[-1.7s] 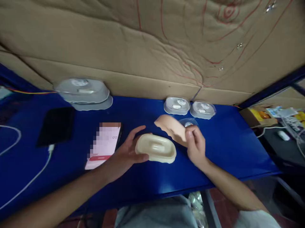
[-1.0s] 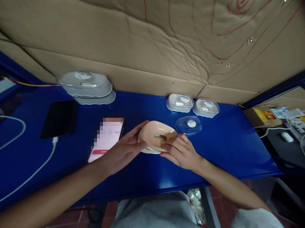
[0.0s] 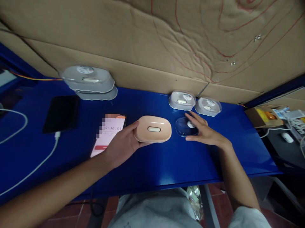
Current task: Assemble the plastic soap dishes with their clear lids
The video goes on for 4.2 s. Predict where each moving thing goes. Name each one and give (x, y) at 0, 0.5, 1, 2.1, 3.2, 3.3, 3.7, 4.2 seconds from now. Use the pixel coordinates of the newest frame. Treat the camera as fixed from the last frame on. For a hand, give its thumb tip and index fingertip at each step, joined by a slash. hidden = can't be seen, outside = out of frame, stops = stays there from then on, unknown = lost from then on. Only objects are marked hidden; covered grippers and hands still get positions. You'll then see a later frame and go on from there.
peach soap dish tray: (153, 129) (156, 132) (157, 135) (156, 135) (158, 136) (156, 137) (162, 137) (183, 136)
cream soap dish base: (153, 130) (159, 133) (161, 135) (161, 135) (161, 137) (160, 139) (161, 138) (183, 137)
clear lid with sticker: (186, 127) (166, 134) (160, 136) (156, 142) (158, 135) (156, 136) (163, 135) (185, 134)
left hand: (141, 122)/(150, 120) (145, 124)/(155, 121) (148, 131)/(156, 121) (147, 132)/(155, 121) (146, 126)/(153, 122) (146, 125)/(154, 124) (154, 133)/(154, 124) (154, 133)/(154, 130)
right hand: (185, 139)/(185, 115) (167, 154)/(171, 120) (161, 158)/(168, 124) (161, 159)/(160, 138) (167, 159)/(164, 127) (166, 162)/(161, 130) (166, 157)/(163, 128) (187, 153)/(186, 127)

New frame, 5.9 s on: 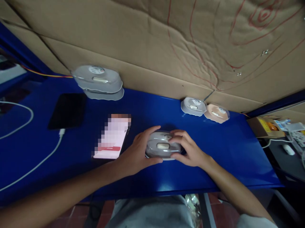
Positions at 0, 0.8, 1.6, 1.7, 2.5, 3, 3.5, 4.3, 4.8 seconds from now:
gray soap dish tray: (163, 146) (162, 140) (167, 137) (162, 140) (160, 139) (156, 140) (154, 143) (158, 142) (175, 141)
cream soap dish base: (163, 147) (156, 155) (148, 145) (144, 144) (160, 138) (157, 139) (156, 142) (160, 142) (176, 141)
clear lid with sticker: (163, 142) (177, 119) (177, 119) (177, 119) (176, 117) (179, 117) (158, 143) (159, 142) (177, 140)
left hand: (164, 158)/(159, 127) (163, 161)/(156, 124) (157, 141)/(155, 126) (154, 132)/(156, 125) (153, 130)/(158, 130) (145, 121)/(156, 126) (148, 122)/(158, 126) (161, 159)/(160, 128) (161, 143)/(158, 129)
right hand: (171, 159)/(169, 143) (168, 157)/(165, 143) (171, 156)/(172, 129) (167, 157)/(165, 133) (175, 149)/(174, 121) (190, 128)/(182, 114) (167, 158)/(163, 138) (168, 153)/(164, 144) (182, 158)/(183, 131)

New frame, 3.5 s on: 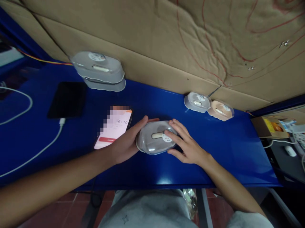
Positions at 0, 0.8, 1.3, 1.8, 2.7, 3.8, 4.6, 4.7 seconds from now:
gray soap dish tray: (155, 137) (159, 136) (177, 136) (195, 125) (220, 110) stops
cream soap dish base: (157, 136) (161, 136) (177, 137) hidden hidden hidden hidden hidden
clear lid with sticker: (159, 137) (161, 136) (178, 135) (196, 124) (221, 108) stops
gray soap dish tray: (197, 103) (197, 103) (197, 103) (197, 103) (167, 96) (170, 143) (172, 128) (179, 122)
clear lid with sticker: (198, 100) (198, 100) (198, 100) (198, 100) (169, 93) (182, 119) (185, 116) (185, 116)
left hand: (150, 115)/(159, 120) (162, 154)/(162, 123) (162, 138)/(160, 123) (160, 136)/(161, 134) (157, 133)/(159, 131) (159, 155)/(164, 130) (160, 146)/(157, 121) (158, 142)/(155, 121)
right hand: (168, 152)/(164, 133) (169, 148)/(166, 139) (182, 153)/(185, 126) unknown

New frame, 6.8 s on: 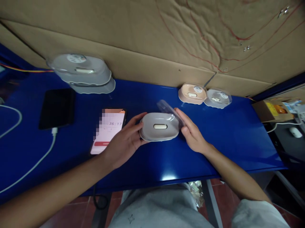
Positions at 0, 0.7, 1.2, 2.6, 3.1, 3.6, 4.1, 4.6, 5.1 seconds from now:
gray soap dish tray: (160, 127) (157, 130) (157, 129) (154, 129) (156, 127) (156, 127) (161, 94) (164, 93) (190, 119)
cream soap dish base: (160, 127) (158, 130) (157, 130) (155, 129) (156, 128) (156, 127) (162, 95) (164, 94) (190, 119)
clear lid with sticker: (170, 112) (159, 128) (158, 127) (156, 126) (157, 125) (157, 125) (161, 91) (165, 90) (192, 116)
left hand: (145, 122)/(148, 114) (147, 122)/(150, 116) (144, 119)/(149, 118) (144, 118)/(148, 117) (144, 118)/(148, 116) (142, 118)/(147, 112) (146, 121)/(146, 112) (148, 126)/(149, 115) (150, 130)/(153, 122)
right hand: (182, 129)/(178, 108) (168, 144)/(164, 124) (169, 144)/(165, 125) (169, 140)/(165, 122) (169, 141)/(165, 123) (168, 140)/(163, 122) (167, 106)/(167, 88) (196, 105)/(196, 91) (196, 131)/(194, 119)

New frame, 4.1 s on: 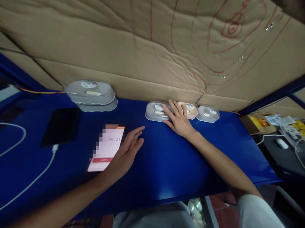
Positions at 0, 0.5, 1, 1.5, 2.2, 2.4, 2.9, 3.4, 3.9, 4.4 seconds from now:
peach soap dish tray: (188, 111) (188, 111) (188, 111) (188, 111) (148, 107) (157, 136) (162, 149) (158, 145) (182, 128) (190, 121)
cream soap dish base: hidden hidden hidden hidden hidden hidden (162, 149) (154, 160) (158, 155) (156, 141)
clear lid with sticker: (189, 109) (189, 109) (189, 109) (189, 109) (149, 106) (158, 134) (168, 130) (171, 126) stops
gray soap dish tray: (158, 112) (161, 111) (184, 133) (225, 119) (205, 114) stops
cream soap dish base: (159, 113) (161, 112) (184, 134) hidden hidden hidden hidden hidden hidden hidden
clear lid with sticker: (158, 110) (161, 108) (185, 131) (225, 117) (205, 112) stops
left hand: (144, 136)/(145, 128) (146, 141)/(147, 131) (148, 145)/(150, 137) (149, 144)/(153, 139) (145, 143)/(148, 134) (150, 150)/(148, 133) (153, 162)/(154, 136) (155, 159)/(150, 133) (154, 169)/(155, 136) (152, 156)/(142, 124)
right hand: (164, 121)/(163, 106) (189, 120)/(188, 109) (190, 145)/(188, 133) (227, 123)/(227, 118) (153, 125)/(150, 112) (159, 148)/(158, 136) (172, 142)/(169, 128) (165, 163)/(160, 147) (195, 126)/(178, 131) (204, 123)/(186, 115)

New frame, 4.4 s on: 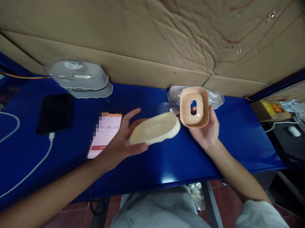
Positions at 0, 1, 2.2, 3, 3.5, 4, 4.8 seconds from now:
peach soap dish tray: (194, 107) (157, 140) (159, 143) (152, 135) (149, 134) (181, 136) (221, 102)
cream soap dish base: (155, 129) (158, 140) (160, 142) (154, 134) (152, 133) (181, 136) hidden
clear lid with sticker: (168, 110) (168, 110) (168, 110) (154, 132) (152, 132) (182, 134) (223, 100)
left hand: (150, 145)/(140, 110) (157, 152)/(150, 116) (154, 135)/(158, 128) (140, 121)/(150, 124) (140, 119)/(156, 121) (149, 128)/(154, 125) (152, 132)/(154, 135)
right hand: (211, 109)/(189, 100) (161, 157)/(155, 134) (164, 161)/(161, 133) (165, 148)/(163, 128) (164, 149)/(159, 131) (191, 149)/(189, 132) (227, 109)/(229, 101)

